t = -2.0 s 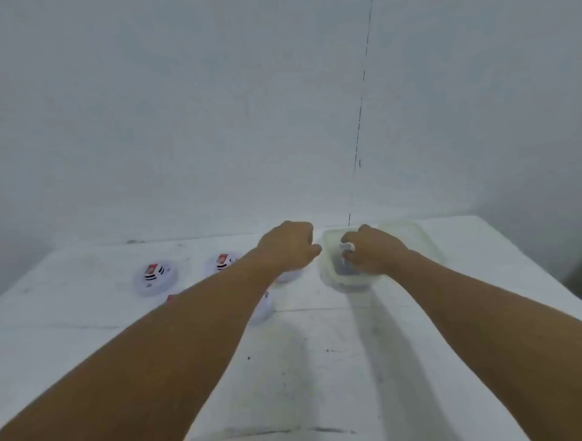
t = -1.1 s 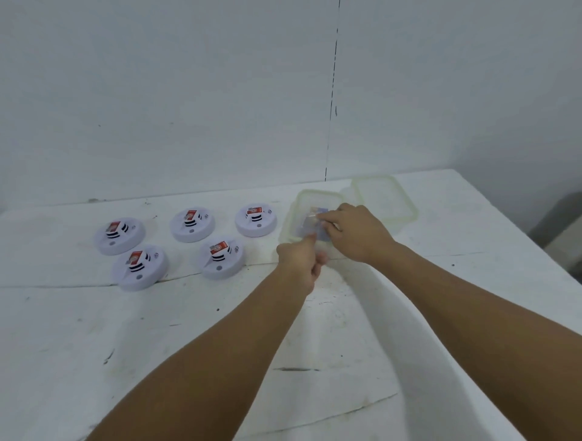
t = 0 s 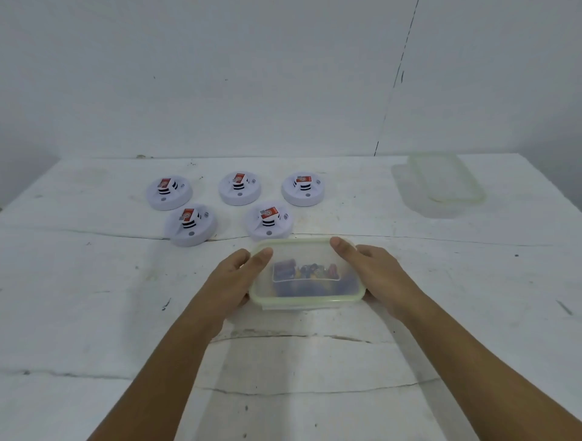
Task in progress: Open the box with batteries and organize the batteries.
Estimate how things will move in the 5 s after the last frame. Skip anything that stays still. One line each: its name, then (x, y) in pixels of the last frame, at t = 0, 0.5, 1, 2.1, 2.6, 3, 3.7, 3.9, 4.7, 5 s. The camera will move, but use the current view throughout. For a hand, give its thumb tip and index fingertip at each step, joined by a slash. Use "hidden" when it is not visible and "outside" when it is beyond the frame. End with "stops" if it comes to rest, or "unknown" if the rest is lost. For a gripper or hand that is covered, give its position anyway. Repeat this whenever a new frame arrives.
clear plastic box of batteries: (306, 277) (307, 281) (307, 279) (328, 279) (329, 277) (329, 276) (328, 276) (328, 276) (328, 276) (325, 268)
clear lid with green rim: (306, 271) (307, 274) (307, 272) (327, 274) (328, 273) (328, 271) (329, 265) (342, 256) (390, 264) (380, 270)
left hand: (269, 246)/(249, 270) (274, 249)/(260, 270) (275, 246)/(256, 272) (300, 244)/(292, 259) (315, 241)/(302, 257) (311, 240)/(299, 259) (283, 238)/(285, 245) (298, 216)/(316, 214) (308, 258)/(287, 269) (292, 251)/(285, 264)
right hand: (333, 236)/(348, 262) (337, 241)/(344, 274) (334, 240)/(362, 262) (331, 246)/(328, 270) (333, 243)/(329, 266) (333, 242)/(347, 267) (327, 240)/(340, 226) (335, 212)/(329, 215) (406, 225)/(399, 226) (408, 245)/(391, 239)

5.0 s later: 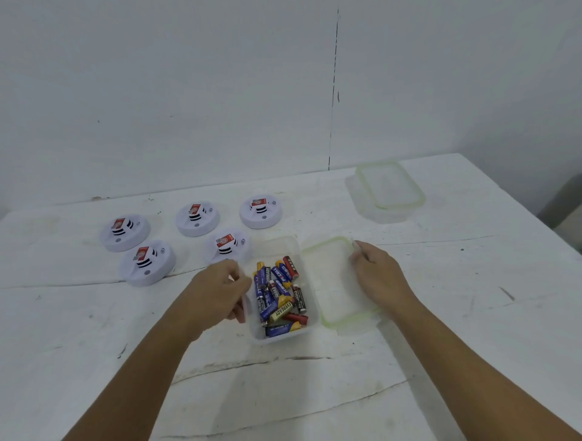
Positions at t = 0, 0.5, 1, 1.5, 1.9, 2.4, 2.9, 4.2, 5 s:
clear plastic box of batteries: (277, 290) (313, 274) (316, 278) (317, 278) (321, 245) (317, 203) stops
clear lid with green rim: (339, 282) (320, 296) (319, 295) (316, 293) (321, 259) (318, 215) stops
empty clear plastic box: (387, 192) (387, 192) (387, 192) (387, 192) (387, 192) (387, 192) (387, 192) (396, 209) (288, 293)
clear lid with green rim: (390, 185) (390, 185) (390, 185) (390, 185) (390, 185) (390, 185) (390, 185) (397, 202) (288, 287)
left hand: (246, 277)/(240, 291) (279, 266)/(275, 274) (293, 269)/(280, 279) (285, 300)/(277, 309) (288, 266)/(286, 265) (301, 229)/(309, 229) (308, 223)/(301, 222) (387, 218)/(379, 219) (243, 281)/(236, 291)
right hand: (360, 255)/(345, 251) (328, 261)/(327, 256) (329, 260)/(335, 253) (337, 263)/(347, 267) (350, 242)/(362, 245) (346, 208)/(331, 220) (353, 206)/(347, 204) (412, 196)/(419, 184) (303, 261)/(324, 270)

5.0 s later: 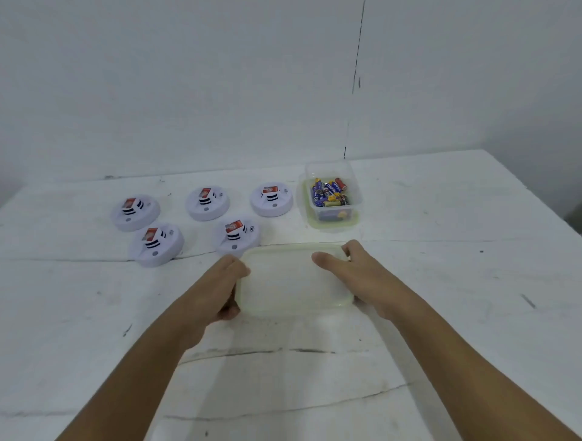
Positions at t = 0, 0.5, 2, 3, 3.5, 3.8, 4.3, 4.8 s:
empty clear plastic box: (295, 284) (278, 285) (284, 298) (276, 286) (278, 285) (283, 285) (291, 280) (291, 280)
clear lid with green rim: (295, 278) (278, 281) (285, 293) (277, 282) (279, 281) (284, 279) (304, 263) (338, 259)
left hand: (249, 269)/(242, 279) (246, 261)/(249, 272) (240, 271)/(241, 289) (262, 259)/(264, 270) (258, 258)/(260, 267) (236, 255)/(241, 271) (263, 241)/(281, 228) (267, 273)/(275, 245)
right hand: (312, 252)/(333, 262) (297, 252)/(305, 262) (299, 268)/(318, 275) (279, 248)/(303, 271) (280, 246)/(301, 267) (290, 245)/(321, 239) (283, 220)/(289, 223) (325, 218)/(320, 204)

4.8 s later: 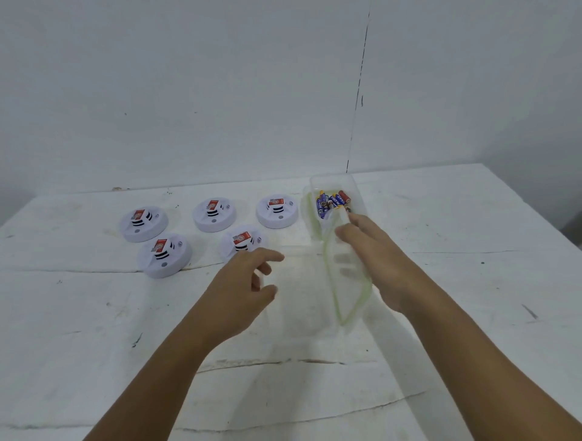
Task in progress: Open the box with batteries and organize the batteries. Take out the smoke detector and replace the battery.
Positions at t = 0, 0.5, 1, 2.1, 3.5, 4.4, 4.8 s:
empty clear plastic box: (301, 291) (291, 270) (334, 280) (376, 284) (402, 199) stops
clear lid with green rim: (346, 270) (333, 293) (334, 298) (368, 297) (398, 212) stops
left hand: (277, 284)/(285, 256) (256, 277)/(268, 261) (304, 280)/(317, 264) (336, 299)/(330, 301) (386, 232)/(380, 213) (270, 248)/(256, 225) (262, 250)/(255, 220)
right hand: (334, 230)/(329, 217) (359, 264)/(362, 285) (348, 264)/(342, 266) (405, 280)/(410, 280) (435, 200)/(418, 201) (284, 241)/(277, 241) (277, 242)/(273, 248)

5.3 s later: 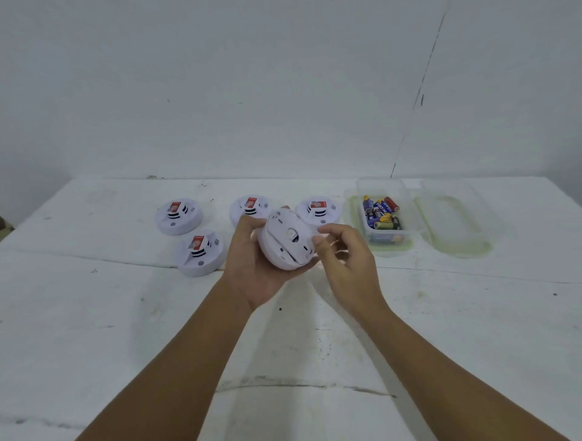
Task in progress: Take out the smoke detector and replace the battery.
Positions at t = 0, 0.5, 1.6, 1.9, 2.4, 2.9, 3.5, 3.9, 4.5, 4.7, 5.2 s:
round white smoke detector: (287, 239) (291, 209) (292, 211) (295, 216) (291, 217) (289, 217) (275, 218) (267, 220) (280, 217) (280, 217) (277, 221)
white mounting plate: (291, 235) (299, 206) (300, 208) (305, 213) (299, 215) (297, 215) (313, 221) (312, 280) (318, 283) stops
black and red battery: hidden hidden hidden hidden hidden hidden (286, 234) (280, 231) (293, 224) (292, 224) (289, 228)
left hand: (273, 217)/(298, 212) (273, 171)/(299, 183) (280, 174)/(303, 186) (282, 171)/(308, 181) (278, 172)/(300, 187) (277, 175)/(300, 189) (265, 176)/(288, 190) (249, 183)/(273, 191) (262, 182)/(288, 186) (260, 183)/(286, 187) (259, 183)/(283, 191)
right hand: (316, 236)/(318, 230) (285, 213)/(300, 182) (288, 215)/(299, 184) (293, 223)/(304, 187) (289, 227)/(297, 186) (287, 230)/(292, 186) (302, 241)/(312, 201) (304, 293)/(305, 258) (298, 222)/(301, 217) (297, 222)/(301, 215) (287, 234)/(288, 219)

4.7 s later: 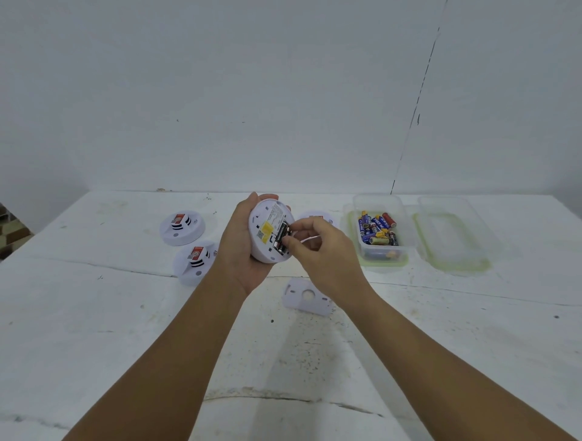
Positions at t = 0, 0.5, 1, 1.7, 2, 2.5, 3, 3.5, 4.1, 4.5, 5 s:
round white smoke detector: (272, 231) (268, 235) (270, 241) (274, 242) (277, 239) (283, 234) (279, 236) (279, 237) (277, 236) (282, 243) (285, 240)
black and red battery: (284, 238) (281, 242) (283, 247) (287, 250) (290, 247) (311, 235) (314, 238) (314, 239) (309, 248) (307, 249) (317, 248)
left hand: (254, 198)/(278, 202) (253, 198)/(275, 206) (256, 205)/(279, 214) (258, 206)/(281, 213) (260, 203)/(283, 210) (265, 198)/(288, 207) (263, 198)/(284, 208) (265, 199)/(286, 209) (263, 199)/(284, 208) (273, 206)/(292, 218) (275, 203)/(295, 215)
right hand: (288, 236)/(292, 229) (277, 247)/(279, 233) (276, 261)/(285, 241) (281, 254)/(295, 241) (293, 231)/(300, 231) (316, 222)/(317, 214) (294, 229)/(295, 230) (294, 235)/(293, 232) (282, 246)/(286, 232) (284, 262)/(295, 255) (289, 256)/(297, 245)

